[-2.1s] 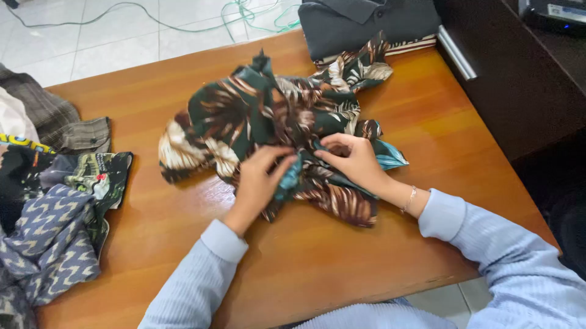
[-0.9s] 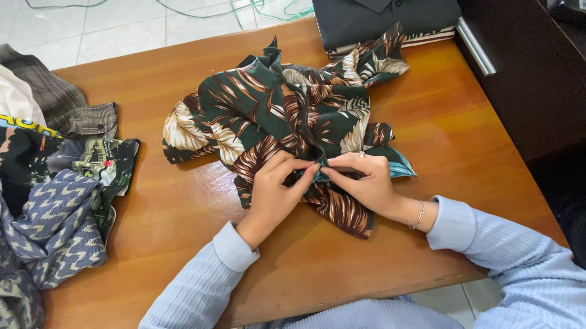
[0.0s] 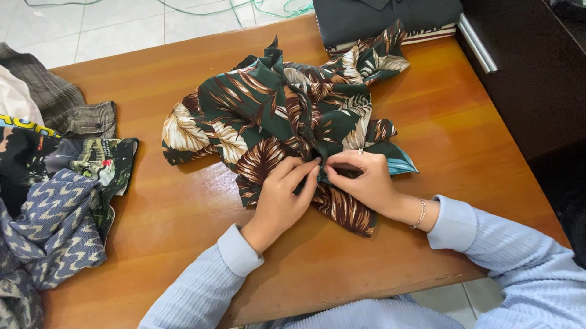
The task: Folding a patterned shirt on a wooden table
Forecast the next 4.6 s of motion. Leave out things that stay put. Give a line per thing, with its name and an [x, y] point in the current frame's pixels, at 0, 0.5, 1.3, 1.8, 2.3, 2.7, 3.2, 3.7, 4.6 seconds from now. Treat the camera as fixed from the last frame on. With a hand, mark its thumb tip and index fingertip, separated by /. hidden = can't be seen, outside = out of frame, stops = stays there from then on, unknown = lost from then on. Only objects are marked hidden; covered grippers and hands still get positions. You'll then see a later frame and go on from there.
green leaf-patterned shirt: [289, 128] [293, 129] [287, 121] [319, 152] [289, 117] [295, 147] [309, 167] [296, 158] [302, 167]
left hand: [316, 169]/[320, 162] [313, 165]/[313, 169] [211, 117]/[182, 75] [196, 144]/[181, 117] [63, 117]/[59, 117] [79, 174]/[62, 168] [215, 163]/[210, 147] [205, 155]/[199, 144] [319, 149]/[324, 148]
right hand: [326, 169]/[326, 163] [323, 172]/[326, 170] [353, 189]/[332, 173] [397, 198]/[392, 143] [464, 90]/[456, 83] [471, 82]/[459, 79] [419, 184]/[436, 173] [446, 178]/[443, 170] [434, 140]/[447, 94]

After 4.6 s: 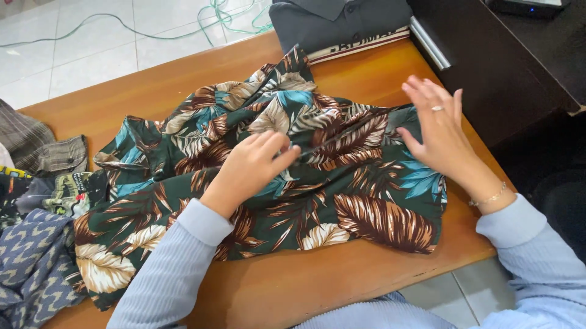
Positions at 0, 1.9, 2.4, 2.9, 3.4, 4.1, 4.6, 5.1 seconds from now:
green leaf-patterned shirt: [275, 174] [257, 110] [256, 124] [258, 135] [268, 144] [271, 131] [275, 136] [274, 140]
left hand: [289, 154]/[293, 153] [87, 40]/[78, 4] [192, 231]/[179, 190] [158, 245]/[164, 212] [190, 245]/[188, 232] [248, 130]/[242, 124] [160, 143]/[156, 145] [143, 178]/[120, 180]

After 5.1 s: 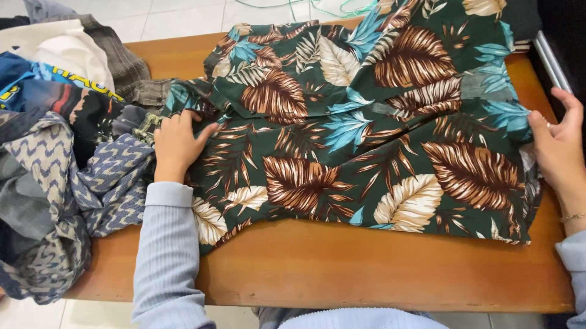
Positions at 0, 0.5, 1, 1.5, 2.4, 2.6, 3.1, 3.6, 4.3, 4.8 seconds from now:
green leaf-patterned shirt: [346, 122] [350, 123] [345, 125] [361, 125] [359, 125] [362, 126] [354, 128] [349, 121] [346, 121] [345, 126]
left hand: [216, 126]/[195, 123] [201, 120]/[187, 114] [181, 132]/[165, 116] [225, 230]/[207, 229] [230, 259]/[205, 220] [202, 244]/[209, 220] [263, 131]/[258, 108] [259, 124]/[254, 103] [252, 123]/[242, 101] [341, 115]/[339, 98]
right hand: [532, 114]/[553, 91] [542, 105]/[568, 81] [518, 102]/[562, 64] [456, 181]/[461, 142] [454, 181]/[457, 139] [474, 166]/[474, 133] [476, 84]/[515, 77] [554, 31]/[572, 27] [477, 203]/[474, 156] [506, 97]/[528, 89]

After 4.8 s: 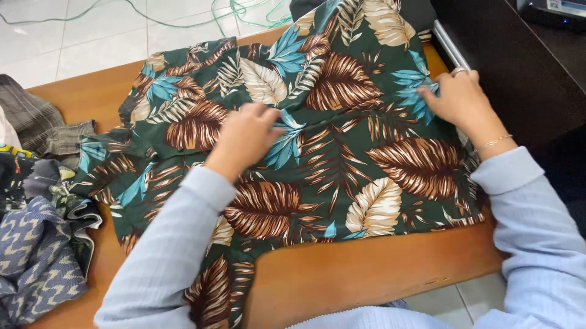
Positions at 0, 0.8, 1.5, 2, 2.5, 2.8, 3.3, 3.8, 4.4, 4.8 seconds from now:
green leaf-patterned shirt: [286, 139] [289, 138] [286, 137] [288, 130] [289, 132] [287, 129] [289, 131] [288, 132] [297, 137] [286, 108]
left hand: [277, 130]/[272, 114] [300, 121]/[299, 117] [296, 128]/[288, 124] [290, 123]/[286, 103] [280, 131]/[285, 114] [276, 129]/[286, 115] [270, 131]/[287, 110] [191, 82]/[193, 72] [186, 64]/[176, 68] [143, 27]/[136, 24]
right hand: [421, 89]/[438, 79] [421, 92]/[425, 76] [436, 78]/[442, 70] [440, 82]/[441, 68] [415, 106]/[413, 96] [404, 58]/[427, 54] [463, 30]/[470, 29] outside outside outside

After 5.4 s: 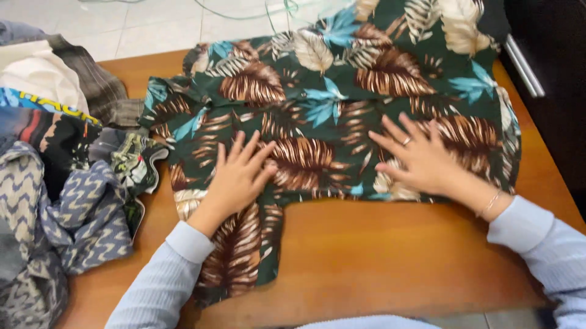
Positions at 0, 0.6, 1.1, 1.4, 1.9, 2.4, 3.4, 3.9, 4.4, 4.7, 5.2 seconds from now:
green leaf-patterned shirt: [322, 105] [321, 123] [338, 134] [341, 123] [340, 124] [334, 120] [329, 129] [329, 141] [328, 153] [329, 152] [323, 174]
left hand: [273, 168]/[273, 141] [277, 230]/[271, 192] [226, 200]/[238, 190] [251, 166]/[257, 145] [252, 165]/[255, 147] [326, 220]/[327, 214] [300, 218]/[299, 182] [302, 219]/[302, 181] [298, 239]/[298, 200] [285, 146]/[282, 128] [268, 181]/[269, 146]
right hand: [376, 167]/[373, 136] [356, 206]/[345, 175] [310, 231]/[304, 207] [249, 298]/[214, 262] [343, 280]/[318, 270] [461, 178]/[416, 167] [422, 169]/[417, 144] [385, 158]/[372, 135] [467, 148]/[483, 121] [427, 169]/[426, 127] [462, 49]/[466, 49]

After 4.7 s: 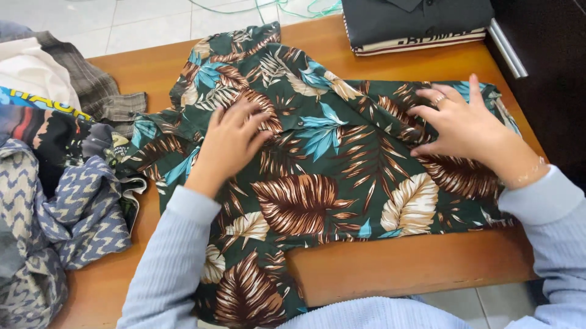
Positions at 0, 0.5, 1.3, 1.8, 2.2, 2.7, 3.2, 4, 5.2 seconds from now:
green leaf-patterned shirt: [316, 142] [312, 164] [319, 165] [316, 163] [321, 163] [335, 163] stops
left hand: [270, 137]/[267, 119] [256, 174]/[255, 137] [239, 119]/[230, 100] [256, 120]/[253, 97] [305, 114]/[293, 88] [237, 121]/[224, 99] [282, 79]/[282, 62] [212, 57]/[205, 64] [267, 42]/[267, 36]
right hand: [415, 155]/[413, 113] [447, 31]/[452, 31] [408, 122]/[409, 101] [346, 82]/[345, 67] [353, 96]/[359, 66] [359, 110]/[355, 88] [356, 119]/[346, 98] [290, 40]/[299, 37] [259, 89]/[256, 69]

